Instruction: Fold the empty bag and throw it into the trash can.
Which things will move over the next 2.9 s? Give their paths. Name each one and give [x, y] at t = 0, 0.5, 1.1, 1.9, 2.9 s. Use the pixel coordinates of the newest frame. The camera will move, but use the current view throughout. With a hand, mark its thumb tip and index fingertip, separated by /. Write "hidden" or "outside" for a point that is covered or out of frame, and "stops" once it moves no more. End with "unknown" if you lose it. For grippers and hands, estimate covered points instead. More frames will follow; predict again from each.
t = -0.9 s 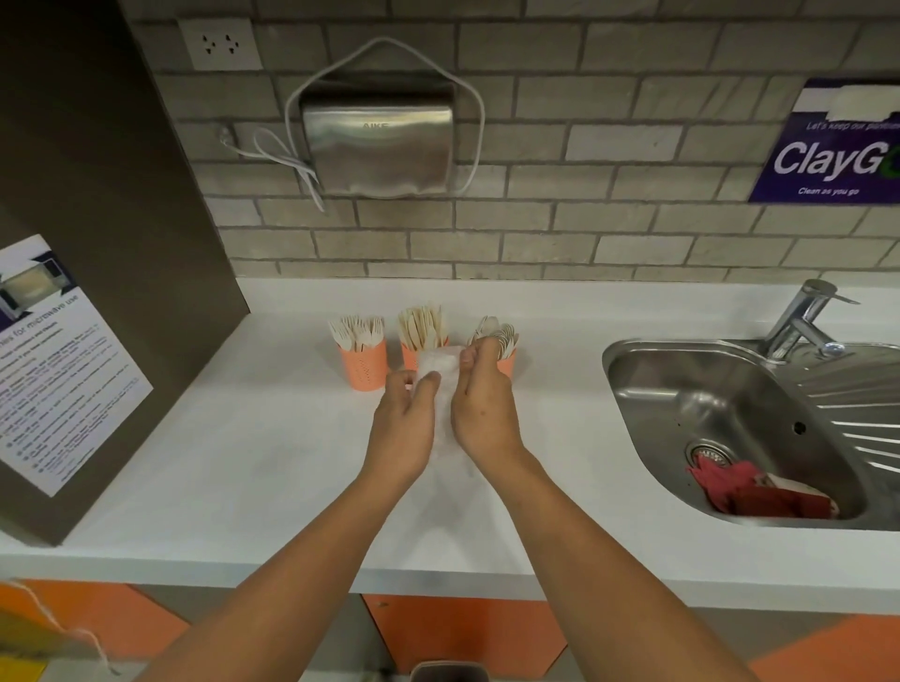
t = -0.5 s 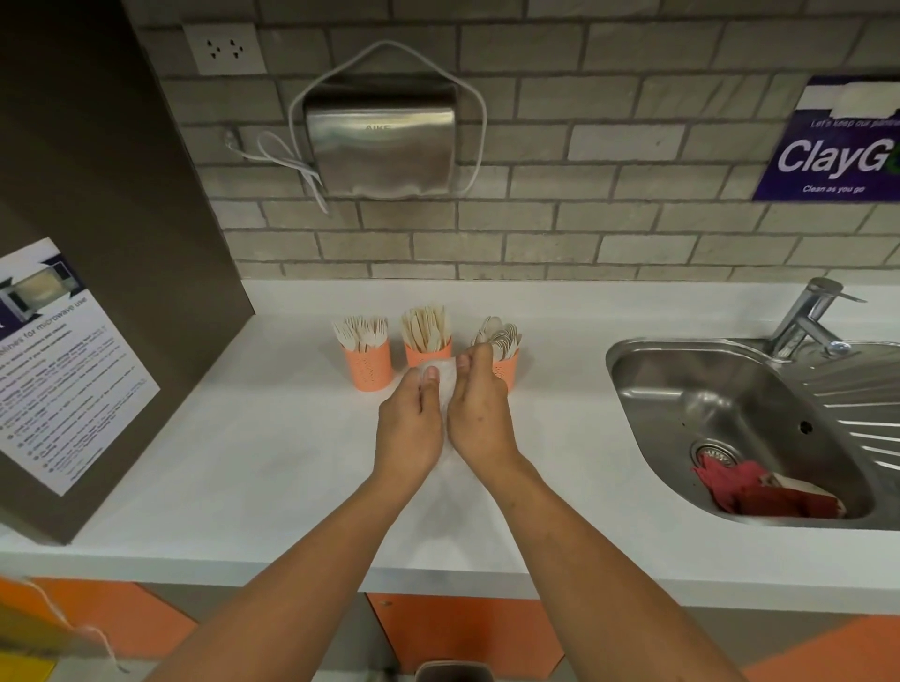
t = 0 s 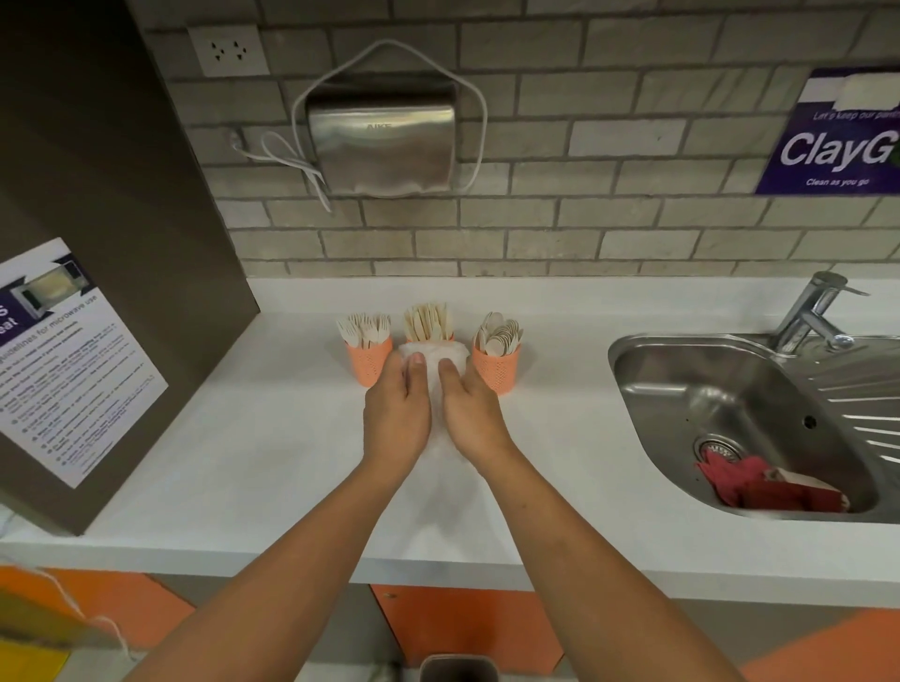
translucent white plastic bag: [433, 368] [412, 382] [366, 410] [472, 574] outside
left hand: [414, 355]/[427, 358] [394, 392]/[411, 404] [345, 395]/[356, 410] [457, 608]/[446, 593] outside
right hand: [447, 359]/[444, 352] [425, 380]/[425, 387] [385, 413]/[385, 411] [491, 601]/[512, 558] outside

